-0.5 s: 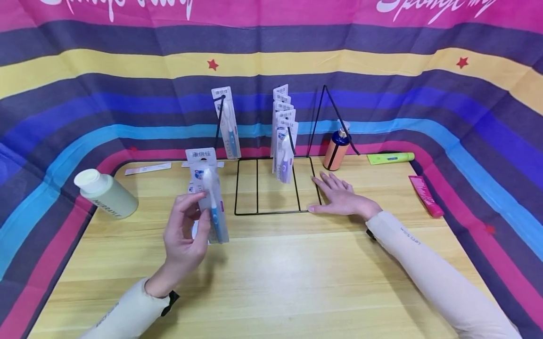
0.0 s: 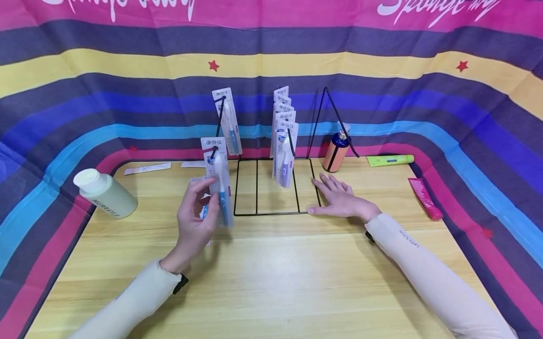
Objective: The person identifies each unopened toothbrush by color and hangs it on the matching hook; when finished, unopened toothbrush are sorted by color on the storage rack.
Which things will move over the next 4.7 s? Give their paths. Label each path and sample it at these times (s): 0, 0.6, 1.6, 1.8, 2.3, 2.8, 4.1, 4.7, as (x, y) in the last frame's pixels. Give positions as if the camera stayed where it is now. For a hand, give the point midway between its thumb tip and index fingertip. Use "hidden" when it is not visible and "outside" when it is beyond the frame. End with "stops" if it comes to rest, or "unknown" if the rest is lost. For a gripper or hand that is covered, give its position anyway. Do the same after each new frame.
packaged blue toothbrush: (219, 182) (226, 141) (228, 132) stops
packaged blue toothbrush: hidden (191, 217) (191, 217) (191, 217) (191, 217) (187, 215) (214, 192) (223, 162)
left hand: (212, 188) (223, 152) (185, 164) (180, 185) (180, 209) (186, 211) (207, 207) (217, 176)

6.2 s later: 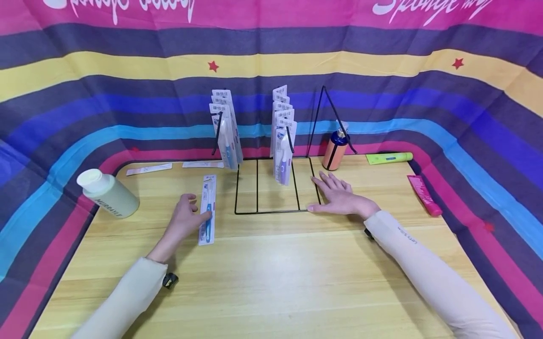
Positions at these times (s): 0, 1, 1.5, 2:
packaged blue toothbrush: (208, 210) (209, 215) (202, 195) (215, 190)
left hand: (198, 205) (203, 214) (198, 208) (210, 204)

